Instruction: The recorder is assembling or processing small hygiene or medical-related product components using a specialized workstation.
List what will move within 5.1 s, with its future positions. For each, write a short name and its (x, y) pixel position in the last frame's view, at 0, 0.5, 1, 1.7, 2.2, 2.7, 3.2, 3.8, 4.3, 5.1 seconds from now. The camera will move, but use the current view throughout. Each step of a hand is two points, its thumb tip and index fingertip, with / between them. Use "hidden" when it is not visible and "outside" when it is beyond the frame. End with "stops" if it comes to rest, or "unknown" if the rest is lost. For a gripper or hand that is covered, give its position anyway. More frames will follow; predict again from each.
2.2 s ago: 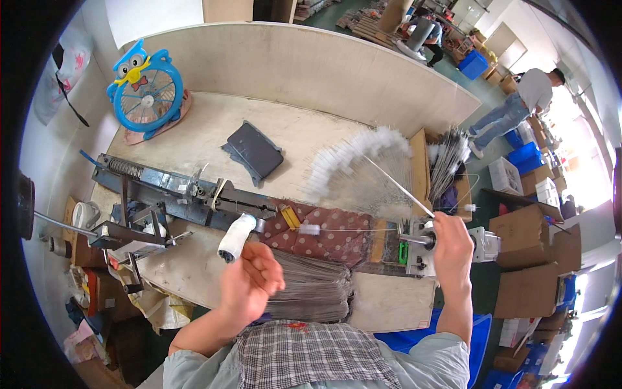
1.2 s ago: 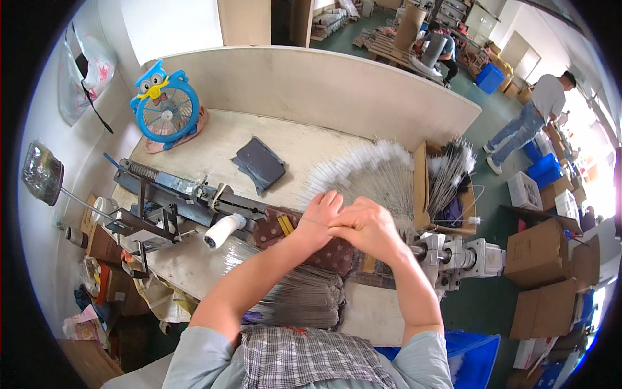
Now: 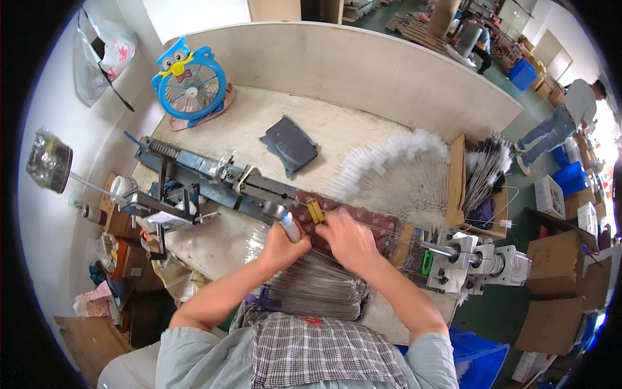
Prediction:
yellow bristle clip: (315, 211) (315, 232) (334, 219) (359, 225) (326, 209) (319, 210) (322, 207) (322, 205) (324, 207) (320, 218)
tuft of white bristles: hidden hidden (254, 224) (327, 208) (309, 206) (308, 206) (313, 205) (314, 210) (316, 211) (325, 210)
left hand: (308, 237)/(302, 232) (205, 219)/(214, 222) (255, 230)/(259, 234) (332, 215)/(340, 215) (316, 211)/(322, 219) (299, 207)/(315, 208) (315, 210)/(317, 207) (318, 213)/(321, 208) (310, 211)/(315, 210) (283, 207)/(321, 208)
right hand: (321, 228)/(326, 222) (324, 236)/(328, 227) (354, 224)/(351, 212) (375, 229)/(375, 220) (331, 208)/(333, 203) (317, 217)/(324, 198) (336, 222)/(334, 209) (334, 222)/(331, 208) (329, 219)/(332, 204) (351, 228)/(352, 221)

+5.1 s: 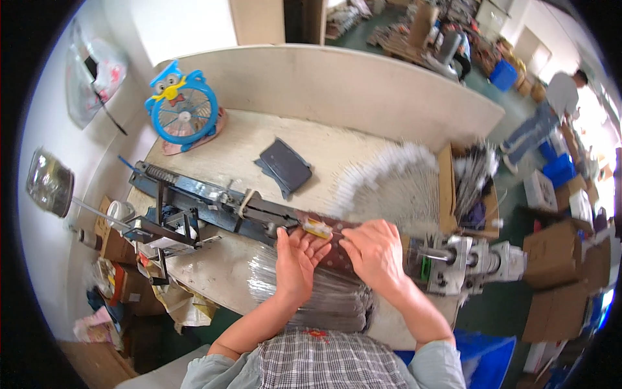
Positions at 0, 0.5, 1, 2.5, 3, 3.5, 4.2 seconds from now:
white-wrapped lever handle: (289, 233) (289, 233) (289, 233) (289, 233) (289, 233) (253, 241) (295, 248)
thin wire brush stem: hidden hidden hidden (391, 202) (353, 232) (367, 239) (332, 233)
tuft of white bristles: (317, 226) (317, 226) (317, 226) (330, 245) hidden hidden hidden
left hand: (280, 228)/(315, 225) (170, 264)/(181, 264) (181, 266)/(188, 265) (387, 241)/(388, 235) (297, 269)/(299, 262) (253, 228)/(282, 244) (309, 251)/(298, 249)
right hand: (347, 242)/(347, 235) (348, 305)/(353, 299) (347, 314)/(351, 310) (419, 225)/(418, 219) (336, 236)/(336, 234) (311, 226)/(310, 226) (330, 262)/(324, 252)

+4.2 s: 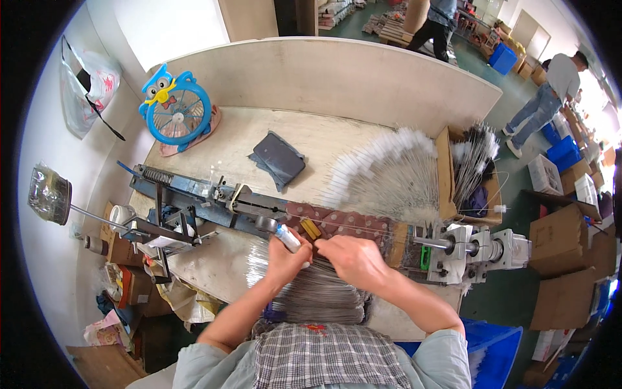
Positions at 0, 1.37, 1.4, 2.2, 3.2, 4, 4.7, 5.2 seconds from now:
yellow bristle clip: (310, 229) (348, 227) (350, 227) (315, 213) (310, 220) (310, 216) stops
tuft of white bristles: hidden (330, 224) (332, 224) (306, 219) stops
left hand: (307, 243)/(296, 241) (327, 233)/(335, 236) (331, 230)/(339, 234) (309, 221)/(318, 226) (289, 220)/(307, 217) (311, 222)/(314, 219) (301, 223)/(308, 221) (310, 222)/(310, 219)
right hand: (327, 254)/(321, 244) (359, 231)/(358, 220) (361, 231)/(359, 220) (321, 218)/(324, 211) (311, 227)/(316, 207) (328, 228)/(324, 216) (319, 228)/(317, 212) (323, 227)/(321, 213)

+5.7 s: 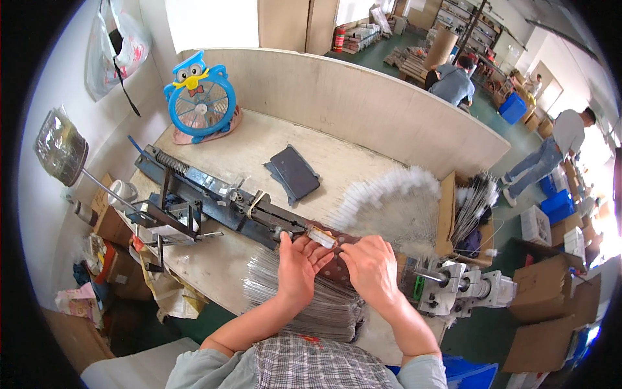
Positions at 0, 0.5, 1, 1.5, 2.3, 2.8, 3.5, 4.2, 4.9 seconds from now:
white-wrapped lever handle: hidden (301, 259) (301, 259) (309, 264) (253, 236) (253, 236) (299, 257) (293, 247) (293, 247)
yellow bristle clip: (322, 234) (322, 234) (322, 234) (322, 234) (322, 234) (322, 234) (318, 247) (315, 259) (345, 239)
thin wire brush stem: hidden hidden hidden hidden (391, 201) (346, 249) (363, 249) (333, 241) (333, 241)
black dispenser crank lever: (159, 258) (159, 258) (146, 250) (158, 259) stops
left hand: (282, 232)/(320, 231) (249, 251)/(253, 243) (141, 251)/(149, 252) (314, 255)/(311, 252) (388, 265)/(386, 260) (322, 276)/(324, 273) (301, 255)/(288, 264) (217, 238)/(222, 242) (306, 260)/(311, 265)
right hand: (345, 255)/(347, 247) (348, 296)/(350, 295) (358, 293)/(359, 292) (366, 296)/(361, 289) (414, 244)/(416, 236) (350, 252)/(353, 250) (312, 234)/(315, 231) (318, 264)/(323, 258) (356, 244)/(355, 234)

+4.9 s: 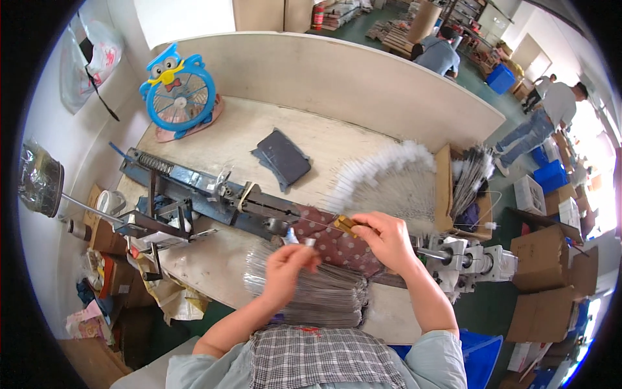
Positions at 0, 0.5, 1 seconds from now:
yellow bristle clip: (345, 226) (348, 237) (321, 226)
tuft of white bristles: (310, 242) (321, 223) (311, 221)
left hand: (307, 251)/(312, 255) (320, 232)/(325, 233) (308, 225)/(320, 232)
right hand: (357, 231)/(355, 220) (360, 243)/(358, 231) (327, 222)/(326, 219)

